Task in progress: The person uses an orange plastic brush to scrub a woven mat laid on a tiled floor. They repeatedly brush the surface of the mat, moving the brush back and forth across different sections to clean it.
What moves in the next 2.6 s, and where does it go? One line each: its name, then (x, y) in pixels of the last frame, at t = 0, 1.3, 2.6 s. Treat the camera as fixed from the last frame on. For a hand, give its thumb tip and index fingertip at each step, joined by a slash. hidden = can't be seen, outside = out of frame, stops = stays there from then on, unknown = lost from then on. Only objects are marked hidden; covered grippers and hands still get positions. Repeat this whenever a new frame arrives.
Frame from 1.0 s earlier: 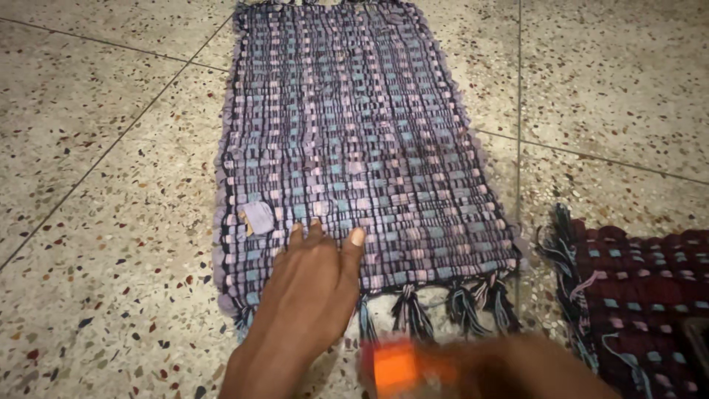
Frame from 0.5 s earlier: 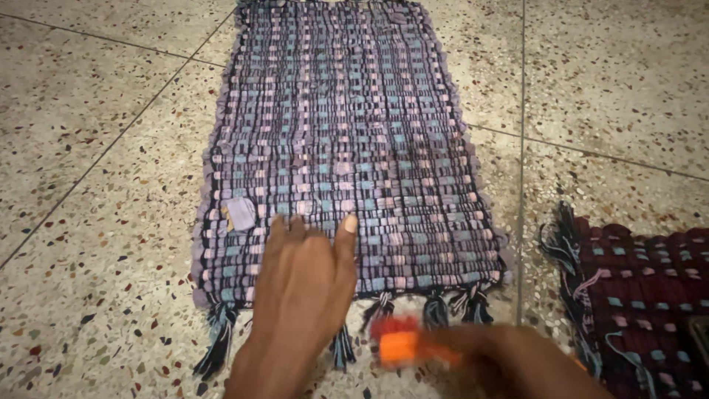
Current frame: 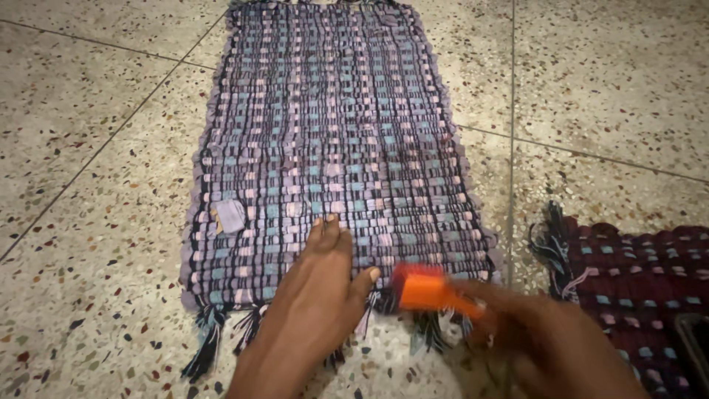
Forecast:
orange plastic brush: (445, 297) (440, 275) (425, 196)
purple and blue woven mat: (332, 146) (319, 142) (366, 178)
left hand: (372, 271)/(339, 234) (366, 282)/(317, 225) (356, 233)/(332, 202)
right hand: (456, 361)/(442, 349) (473, 321)/(459, 285) (415, 238)/(435, 206)

